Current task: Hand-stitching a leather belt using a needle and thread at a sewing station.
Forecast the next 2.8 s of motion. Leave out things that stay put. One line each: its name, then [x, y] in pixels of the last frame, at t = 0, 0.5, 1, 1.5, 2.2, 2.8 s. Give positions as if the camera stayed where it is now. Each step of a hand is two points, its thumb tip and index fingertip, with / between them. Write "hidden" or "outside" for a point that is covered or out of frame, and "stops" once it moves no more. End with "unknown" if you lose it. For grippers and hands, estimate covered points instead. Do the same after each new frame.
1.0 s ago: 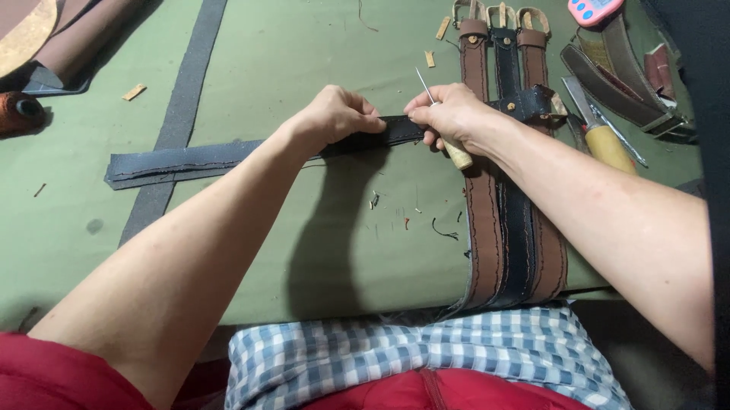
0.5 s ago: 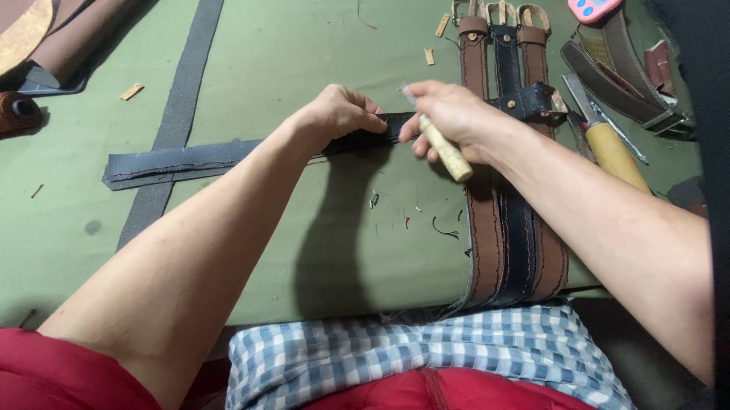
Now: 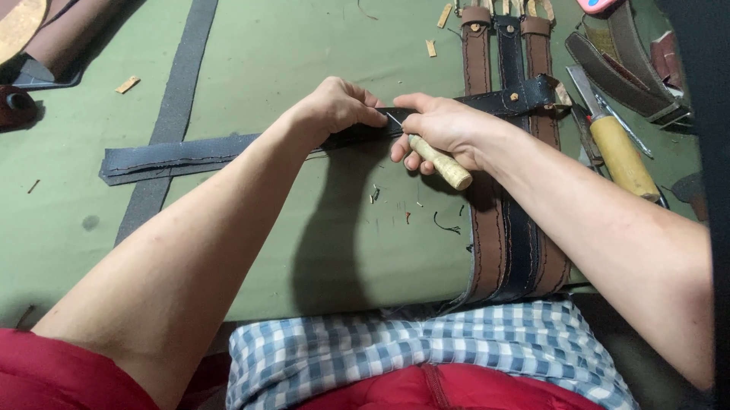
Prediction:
left hand: [387, 125]/[383, 115] [389, 125]/[385, 116] [387, 123]/[382, 114] [384, 116]/[382, 111] stops

